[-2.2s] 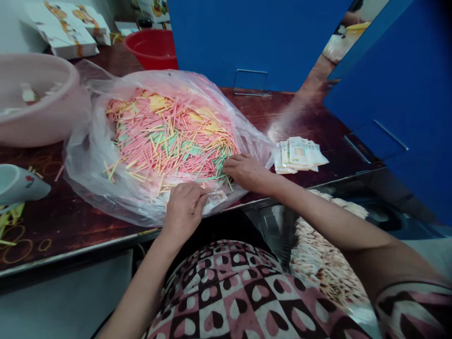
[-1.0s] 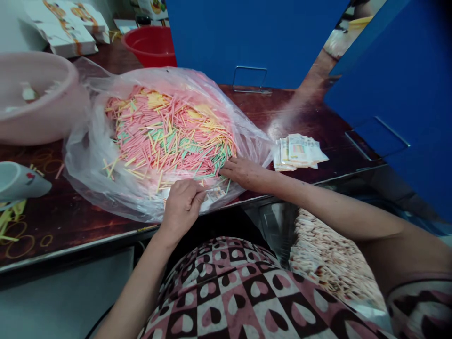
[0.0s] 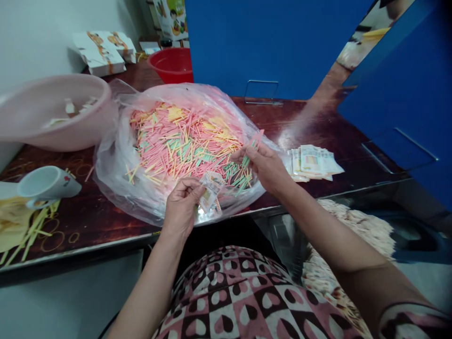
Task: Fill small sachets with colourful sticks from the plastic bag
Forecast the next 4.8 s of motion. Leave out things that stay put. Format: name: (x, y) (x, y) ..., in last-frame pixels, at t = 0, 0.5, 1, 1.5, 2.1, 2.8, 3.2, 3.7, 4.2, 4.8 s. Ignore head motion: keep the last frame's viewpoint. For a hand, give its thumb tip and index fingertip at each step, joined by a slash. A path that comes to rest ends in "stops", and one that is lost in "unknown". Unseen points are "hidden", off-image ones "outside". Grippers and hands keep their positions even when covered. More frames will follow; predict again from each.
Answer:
small clear printed sachet: (210, 191) (212, 188) (210, 184) (220, 161) (207, 160) (214, 179) (220, 180) (222, 182) (214, 185) (185, 183)
bunch of colourful sticks: (249, 148) (231, 161) (214, 179) (220, 168) (204, 165) (213, 183) (218, 183) (220, 184) (215, 186) (192, 185)
left hand: (208, 187)/(198, 188) (211, 184)/(202, 185) (211, 180)/(204, 183) (216, 159)/(208, 159) (213, 167)/(201, 160) (213, 177)/(209, 176) (214, 179)/(214, 174) (214, 181)/(214, 177) (209, 179)/(210, 182) (182, 176)/(183, 183)
right hand: (244, 148)/(239, 157) (226, 158)/(209, 160) (218, 159)/(207, 156) (217, 153)/(219, 163) (246, 183)/(238, 188) (242, 157)/(234, 160) (244, 156)/(232, 162) (240, 159)/(231, 164) (225, 171)/(212, 163) (210, 191)/(207, 192)

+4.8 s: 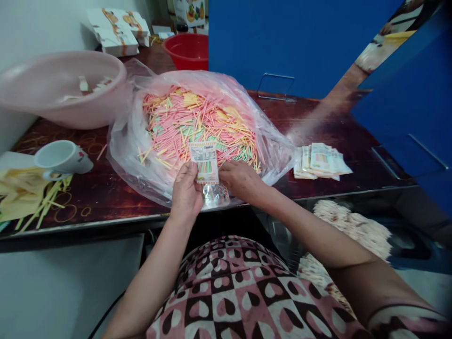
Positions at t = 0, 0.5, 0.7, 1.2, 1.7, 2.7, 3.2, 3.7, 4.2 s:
small clear printed sachet: (205, 162) (210, 162) (213, 163) (217, 168) (230, 165) (300, 157) (331, 154) stops
bunch of colourful sticks: (205, 169) (208, 168) (210, 169) (215, 172) (223, 171) hidden hidden hidden hidden
left hand: (198, 158)/(196, 167) (204, 161)/(200, 167) (205, 162)/(202, 167) (211, 165)/(207, 168) (221, 164)/(215, 170) (213, 185)/(212, 183) (230, 179)/(231, 177) (229, 185)/(227, 175) (230, 183)/(232, 185)
right hand: (219, 178)/(216, 179) (217, 175)/(214, 176) (220, 177)/(219, 179) (242, 161)/(238, 165) (253, 148)/(250, 147) unknown

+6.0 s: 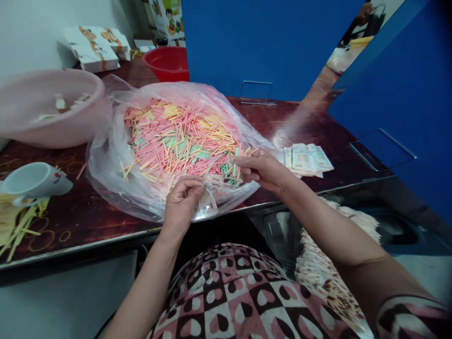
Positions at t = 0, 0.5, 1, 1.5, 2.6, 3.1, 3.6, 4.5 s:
small clear printed sachet: (207, 193) (206, 191) (221, 198) (223, 197) (224, 192) (216, 182) (206, 172) (201, 179)
bunch of colourful sticks: (243, 155) (241, 152) (231, 165) (232, 169) (223, 170) (229, 160) (250, 152) (244, 159)
left hand: (204, 188)/(202, 186) (203, 182)/(199, 183) (216, 169)/(225, 184) (225, 171)/(226, 178) (223, 180)/(221, 161) (228, 168)/(219, 146) (202, 150)/(201, 156) (205, 173)/(194, 165)
right hand: (230, 160)/(247, 170) (228, 155)/(242, 166) (228, 160)/(239, 182) (219, 171)/(237, 185) (218, 172)/(223, 176) (217, 159)/(222, 169) (235, 154)/(238, 159) (241, 161)/(238, 160)

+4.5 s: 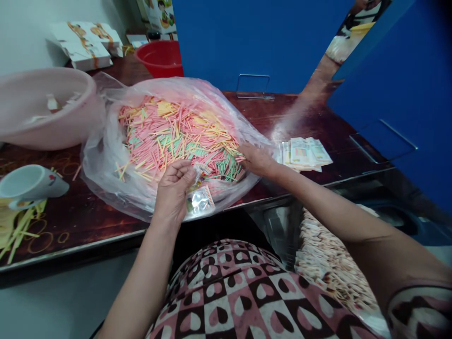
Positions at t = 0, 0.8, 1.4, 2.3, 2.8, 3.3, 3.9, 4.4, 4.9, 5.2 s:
small clear printed sachet: (196, 177) (206, 176) (214, 176) (211, 183) (214, 182) (213, 179) (215, 176) (216, 165) (234, 166) (307, 139)
bunch of colourful sticks: (241, 155) (232, 165) (238, 166) (254, 144) (239, 155) (218, 171) (216, 176) (215, 170) (232, 173) (306, 145)
left hand: (199, 171)/(189, 164) (224, 176)/(230, 156) (211, 171)/(193, 144) (212, 171)/(194, 148) (214, 172)/(195, 147) (213, 171)/(195, 147) (214, 169)/(196, 146) (210, 171)/(192, 145) (212, 179)/(199, 156) (196, 202)/(195, 195)
right hand: (238, 157)/(235, 157) (225, 168)/(225, 169) (221, 170)/(224, 172) (249, 123)/(217, 141) (234, 136)/(212, 153) (208, 151)/(201, 149) (221, 145)/(203, 154) (216, 164)/(213, 150) (240, 156)/(236, 161) (312, 133)/(306, 127)

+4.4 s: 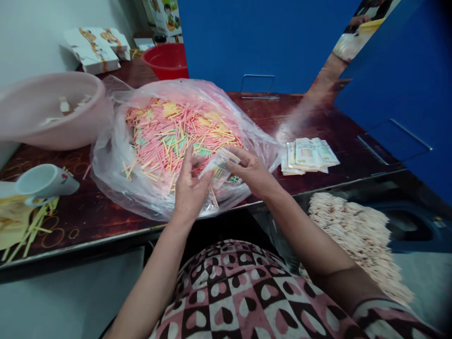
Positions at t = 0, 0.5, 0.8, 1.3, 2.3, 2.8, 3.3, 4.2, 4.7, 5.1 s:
small clear printed sachet: (220, 165) (236, 166) (312, 139) (292, 153) (311, 147) stops
small clear printed sachet: hidden hidden hidden hidden (208, 188) (215, 199) (222, 199) (211, 183) stops
bunch of colourful sticks: (219, 170) (236, 173) (311, 146) hidden hidden hidden hidden hidden hidden hidden
left hand: (215, 171)/(196, 145) (216, 179)/(203, 156) (200, 201)/(200, 195) (200, 195)/(200, 198) (202, 192)/(202, 194) (215, 196)/(215, 187) (219, 194)/(215, 200) (204, 173)/(208, 177) (201, 174)/(204, 177) (202, 174)/(201, 174)
right hand: (220, 164)/(217, 151) (244, 156)/(240, 161) (318, 133)/(312, 127) (290, 141)/(283, 136) (207, 192)/(208, 188) (222, 194)/(235, 204) (241, 169)/(231, 172) (237, 173)/(234, 175) (238, 173)/(236, 174) (232, 162)/(237, 170)

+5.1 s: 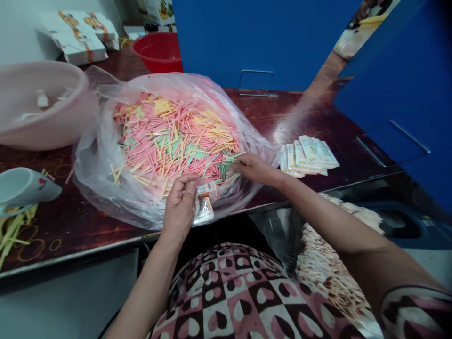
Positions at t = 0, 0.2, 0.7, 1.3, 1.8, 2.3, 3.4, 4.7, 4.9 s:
small clear printed sachet: (206, 190) (202, 188) (201, 182) (206, 179) (208, 183) (209, 201) (211, 186) stops
bunch of colourful sticks: (235, 158) (241, 141) (229, 151) (226, 170) (227, 173) (229, 187) (244, 154) (236, 172) (238, 172)
left hand: (197, 181)/(196, 180) (196, 180)/(192, 178) (191, 175)/(188, 171) (203, 177)/(195, 167) (203, 178)/(203, 175) (204, 186)/(208, 172) (208, 184)/(204, 174) (200, 182)/(199, 183) (201, 182)/(201, 183)
right hand: (229, 165)/(234, 174) (229, 152)/(231, 161) (221, 154)/(230, 165) (209, 179)/(223, 184) (209, 182)/(227, 188) (214, 205)/(223, 210) (230, 152)/(231, 171) (215, 176)/(225, 183) (219, 178)/(225, 183)

